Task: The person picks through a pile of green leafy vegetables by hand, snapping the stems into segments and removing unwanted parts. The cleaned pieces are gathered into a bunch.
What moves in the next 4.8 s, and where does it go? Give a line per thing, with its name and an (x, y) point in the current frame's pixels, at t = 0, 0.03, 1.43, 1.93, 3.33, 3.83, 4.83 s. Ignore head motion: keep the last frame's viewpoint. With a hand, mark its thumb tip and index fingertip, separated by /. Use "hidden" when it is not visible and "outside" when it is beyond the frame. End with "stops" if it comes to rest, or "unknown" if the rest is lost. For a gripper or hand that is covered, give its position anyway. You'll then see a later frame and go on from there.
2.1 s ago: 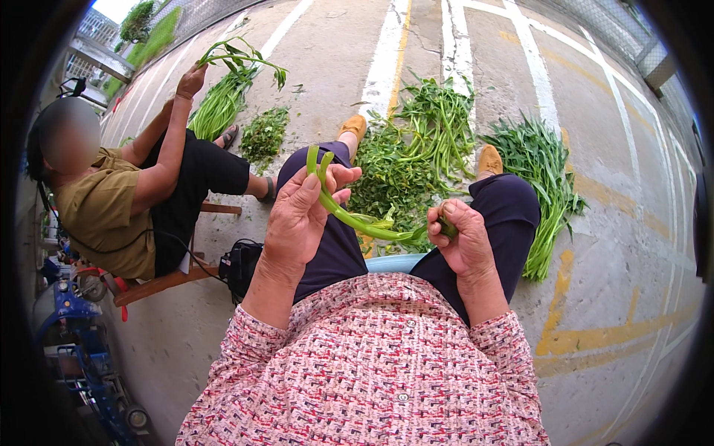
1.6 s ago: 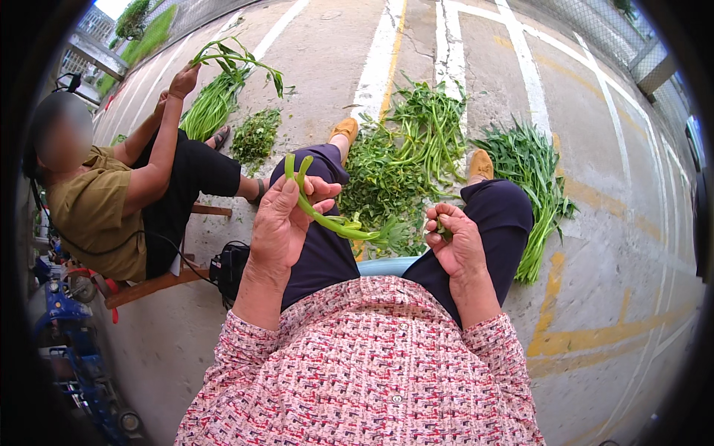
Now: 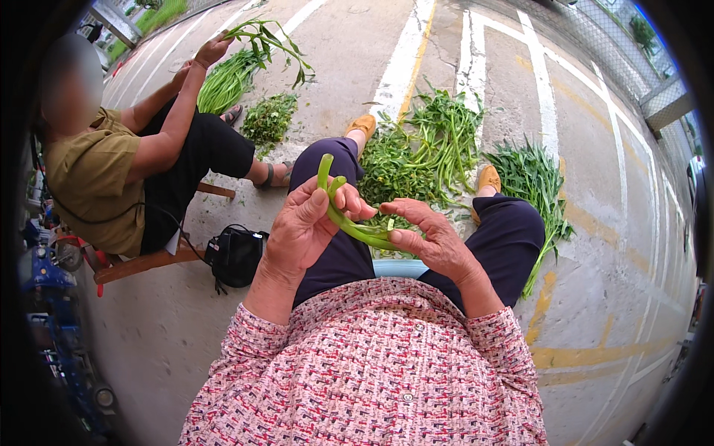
bunch of green water spinach stems: (345, 224) (345, 225) (376, 213) (377, 214) (353, 224) (344, 228) (350, 230)
left hand: (317, 189)/(342, 199) (317, 190)/(342, 202) (360, 203)/(367, 190) (362, 203)/(369, 185) (366, 207)/(373, 195) (352, 196)/(354, 197) (361, 196)/(363, 201)
right hand: (392, 237)/(387, 208) (386, 242)/(382, 214) (394, 226)/(393, 222) (405, 215)/(396, 221) (425, 226)/(415, 232) (423, 247)/(411, 247) (416, 241)/(404, 220)

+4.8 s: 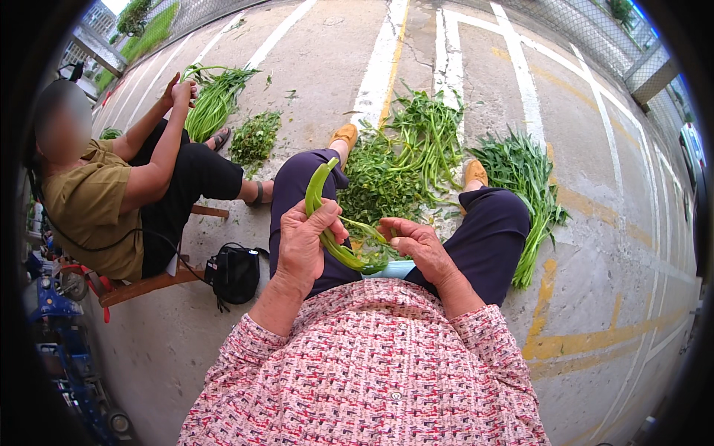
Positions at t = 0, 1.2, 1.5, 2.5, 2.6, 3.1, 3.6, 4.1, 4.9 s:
bunch of green water spinach stems: (328, 236) (336, 236) (332, 235) (345, 236) (348, 236) (352, 233) (359, 233) stops
left hand: (332, 203)/(335, 207) (347, 209)/(348, 214) (347, 211)/(348, 215) (363, 218)/(364, 223) (365, 219)/(366, 223) (370, 225)/(371, 229) (379, 226)/(379, 232) (381, 228)/(381, 228) (377, 233)/(379, 219)
right hand: (396, 241)/(383, 222) (392, 245)/(381, 244) (405, 238)/(394, 237) (394, 238)/(380, 238) (391, 242)/(381, 245) (401, 233)/(390, 233) (388, 245)/(382, 251) (395, 232)/(383, 235) (403, 235)/(391, 234)

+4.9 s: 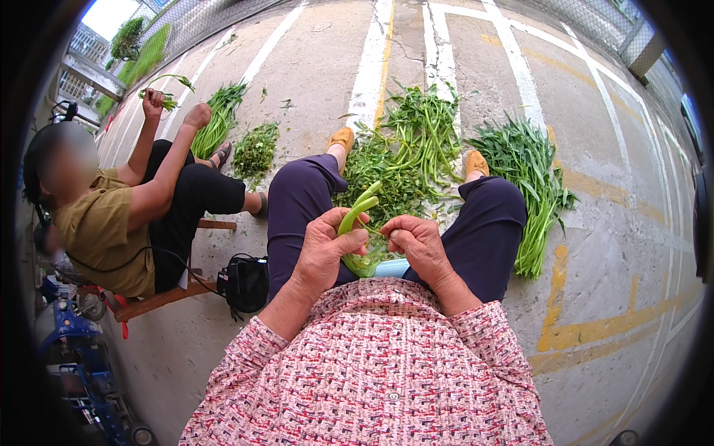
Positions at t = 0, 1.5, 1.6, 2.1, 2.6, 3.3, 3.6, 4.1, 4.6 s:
bunch of green water spinach stems: (347, 232) (356, 232) (358, 232) (360, 234) (355, 233) (359, 234) (366, 237) (372, 236) (361, 232)
left hand: (364, 233)/(366, 219) (375, 233)/(377, 222) (377, 233)/(377, 219) (359, 223)/(367, 223) (354, 218)/(365, 222) (361, 224)/(368, 224) (369, 228)/(375, 228) (375, 230)/(379, 229) (360, 220)/(364, 221)
right hand: (395, 234)/(383, 233) (382, 235)/(376, 236) (383, 237)/(380, 239) (397, 227)/(394, 230) (393, 225)/(383, 220) (405, 218)/(399, 217) (387, 222)/(379, 221) (391, 225)/(385, 223) (411, 213)/(409, 214)

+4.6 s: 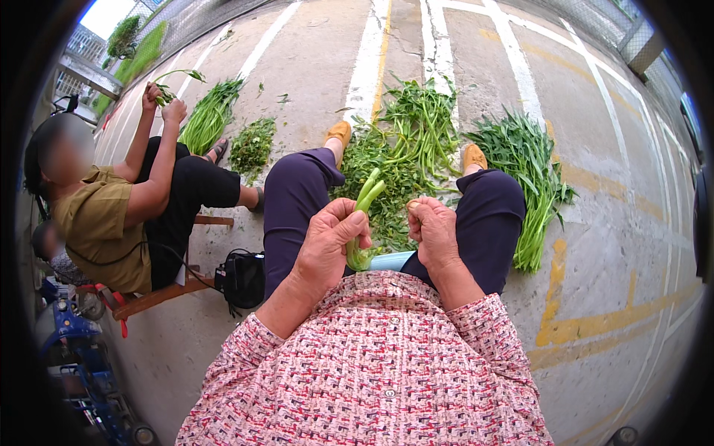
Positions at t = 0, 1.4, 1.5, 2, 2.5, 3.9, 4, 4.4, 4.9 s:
bunch of green water spinach stems: (358, 223) (354, 221) (357, 221) (307, 213) (297, 214) (333, 204) (331, 205) (321, 200) (327, 209)
left hand: (357, 211)/(361, 212) (380, 223)/(378, 221) (381, 224)/(380, 220) (277, 172)/(294, 164) (265, 181)/(288, 167) (313, 193)/(325, 181) (312, 192)/(321, 181) (302, 188)/(306, 178) (329, 199)/(329, 194)
right hand: (409, 204)/(406, 206) (384, 218)/(377, 218) (385, 218)/(378, 217) (417, 206)/(407, 200) (406, 209)/(396, 212) (379, 234)/(381, 224) (378, 233)/(379, 224) (368, 221)/(369, 204) (355, 224)/(359, 223)

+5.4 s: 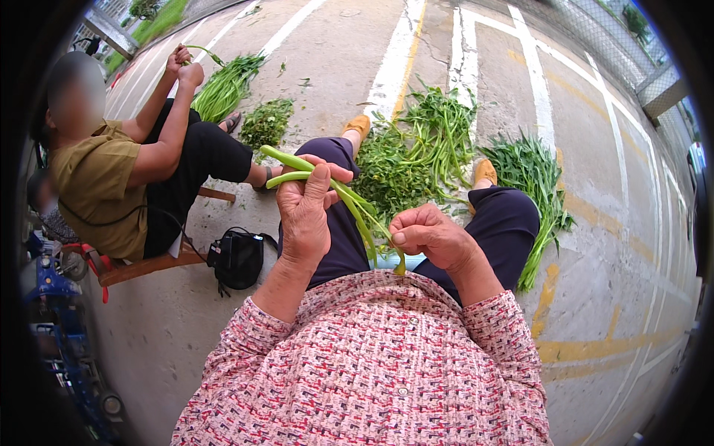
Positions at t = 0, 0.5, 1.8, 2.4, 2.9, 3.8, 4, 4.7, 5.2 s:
bunch of green water spinach stems: (337, 191) (332, 194) (319, 186) (330, 189) (338, 191) (326, 196) (323, 196) (320, 192) (334, 192)
left hand: (319, 165)/(324, 165) (324, 168)/(324, 169) (291, 155)/(297, 158) (302, 160)/(310, 158) (320, 164)/(330, 156) (299, 165)/(308, 165) (292, 165)/(303, 168) (279, 161)/(291, 163) (300, 160)/(314, 163)
right hand: (396, 237)/(399, 244) (398, 231)/(387, 238) (418, 236)/(409, 232) (391, 240)/(386, 231) (375, 241)/(371, 239) (390, 243)/(387, 248) (397, 241)/(396, 246) (401, 236)/(397, 239) (391, 247)/(374, 238)

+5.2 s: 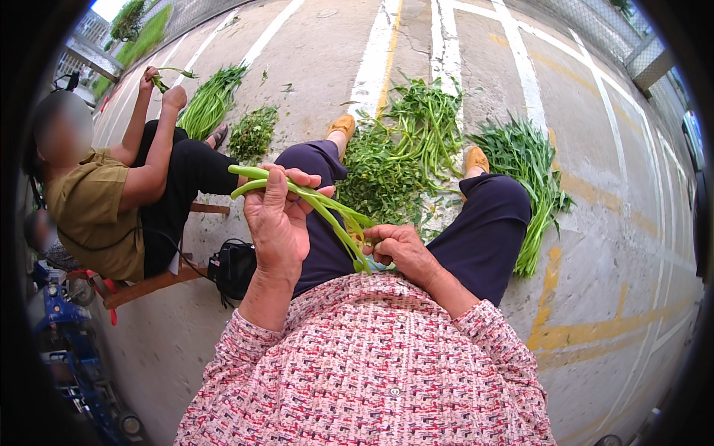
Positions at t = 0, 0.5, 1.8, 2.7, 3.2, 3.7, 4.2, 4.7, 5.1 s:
bunch of green water spinach stems: (311, 198) (312, 200) (319, 205) (298, 208) (289, 207) (300, 208) (290, 209) (302, 209) (306, 209)
left hand: (271, 171)/(285, 172) (279, 173)/(289, 169) (310, 189)/(304, 175) (265, 173)/(274, 167) (257, 172)/(266, 163) (271, 172)/(281, 167) (257, 170)/(265, 165) (271, 171)/(281, 169) (281, 174)/(288, 169)
right hand: (377, 247)/(360, 239) (378, 235)/(369, 244) (429, 182)/(425, 204) (394, 224)/(402, 231) (407, 222)/(391, 216) (378, 220)/(380, 228) (394, 243)/(399, 243) (394, 219)/(376, 212) (374, 223)/(369, 223)

